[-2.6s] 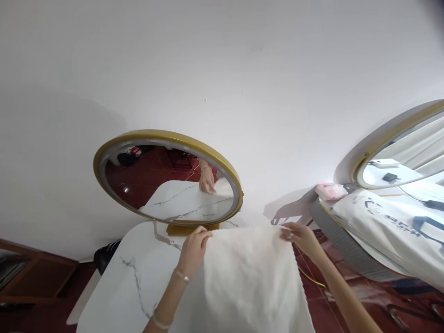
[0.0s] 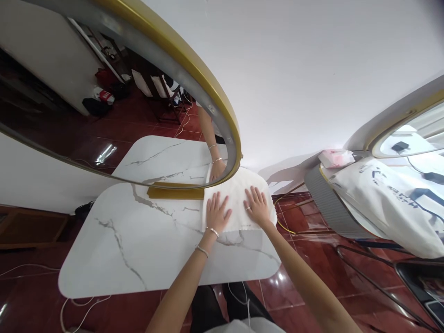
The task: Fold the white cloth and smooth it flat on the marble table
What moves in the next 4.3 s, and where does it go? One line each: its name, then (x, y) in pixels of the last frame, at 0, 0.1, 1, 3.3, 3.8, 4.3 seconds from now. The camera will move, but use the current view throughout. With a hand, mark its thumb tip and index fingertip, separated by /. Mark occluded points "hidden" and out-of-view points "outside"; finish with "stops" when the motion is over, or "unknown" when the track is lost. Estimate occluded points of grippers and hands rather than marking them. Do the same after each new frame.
white cloth with zigzag edges: (238, 202) (239, 203) (243, 217) (231, 241) (232, 241) (232, 229)
left hand: (229, 210)/(228, 197) (229, 211)/(228, 198) (243, 210)/(242, 197) unknown
right hand: (246, 202)/(246, 189) (246, 203)/(246, 190) (254, 209)/(255, 200) (252, 243)/(256, 228) stops

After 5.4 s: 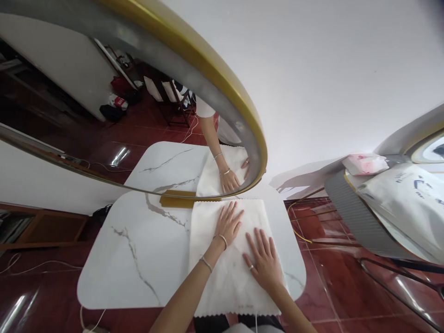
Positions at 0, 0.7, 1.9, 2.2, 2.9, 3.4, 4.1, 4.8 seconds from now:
white cloth with zigzag edges: (232, 254) (193, 247) (183, 255) (177, 249) (164, 254) (197, 259) (156, 248) (149, 235)
left hand: (239, 222)/(245, 211) (228, 220)/(227, 203) (183, 224)/(183, 208) (180, 219)/(182, 203) (163, 248)/(164, 231) (200, 284)/(197, 260) (155, 267)/(152, 249) (154, 207)/(153, 194)
right hand: (246, 254)/(247, 234) (211, 249)/(216, 230) (200, 223)/(207, 207) (196, 219)/(201, 204) (171, 241)/(174, 224) (206, 265)/(206, 248) (165, 253)/(162, 238) (160, 202)/(164, 191)

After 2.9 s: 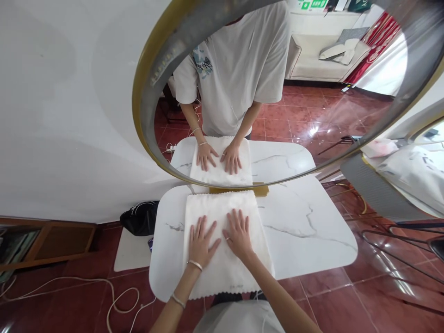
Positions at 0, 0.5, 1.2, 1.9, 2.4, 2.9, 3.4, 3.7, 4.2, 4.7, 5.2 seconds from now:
white cloth with zigzag edges: (223, 242) (255, 242) (212, 238) (198, 228) (199, 237) (196, 218) (188, 256) (194, 249) (191, 223) (204, 254) (229, 241)
left hand: (218, 237)/(216, 221) (263, 264)/(259, 243) (215, 256)/(212, 239) (197, 201)/(192, 189) (196, 213)/(200, 202) (189, 197)/(185, 187) (186, 276)/(178, 253) (191, 269)/(183, 245) (185, 236)/(180, 219) (200, 273)/(193, 253) (222, 254)/(220, 235)
right hand: (225, 230)/(227, 213) (264, 247)/(264, 231) (220, 242)/(218, 228) (201, 196)/(202, 185) (201, 214)/(197, 202) (197, 194)/(195, 184) (187, 243)/(185, 233) (193, 263)/(186, 247) (186, 230)/(184, 218) (206, 276)/(199, 259) (227, 243)/(227, 230)

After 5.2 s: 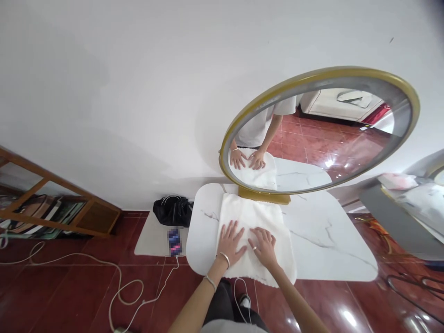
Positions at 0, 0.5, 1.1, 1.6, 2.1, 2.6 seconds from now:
white cloth with zigzag edges: (253, 236) (233, 239) (235, 241) (282, 226) (309, 124) (292, 136)
left hand: (246, 246)/(246, 228) (224, 245)/(225, 228) (211, 214)/(212, 217) (280, 224)/(301, 229) (293, 62)/(290, 65) (270, 98)/(268, 87)
right hand: (252, 238)/(252, 227) (226, 222)/(227, 210) (231, 236)/(227, 219) (261, 237)/(261, 230) (364, 111)/(346, 104) (281, 131)/(301, 106)

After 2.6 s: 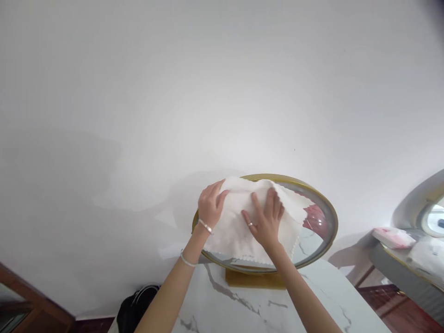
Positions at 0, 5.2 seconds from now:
white cloth with zigzag edges: (251, 220) (264, 200)
left hand: (226, 193)/(226, 183) (258, 190)/(263, 173)

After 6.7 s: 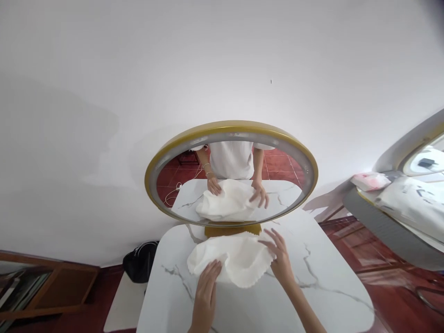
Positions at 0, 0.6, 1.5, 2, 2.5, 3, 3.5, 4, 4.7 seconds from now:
white cloth with zigzag edges: (232, 257) (223, 309) (221, 314) (221, 313) (220, 308) (222, 311) (221, 308) (250, 314) (388, 303)
left hand: (215, 282)/(222, 266) outside/(227, 308) outside (163, 325)/(173, 327) (174, 323)/(170, 332) (175, 332)/outside outside (198, 327)/outside (303, 317)/(301, 323)
right hand: (269, 254)/(260, 240) (271, 320)/(257, 310) (277, 312)/(273, 311) (277, 289)/(275, 289) (276, 300)/(273, 299) (277, 323)/(276, 323) (284, 322)/(280, 321) (318, 302)/(306, 286) outside

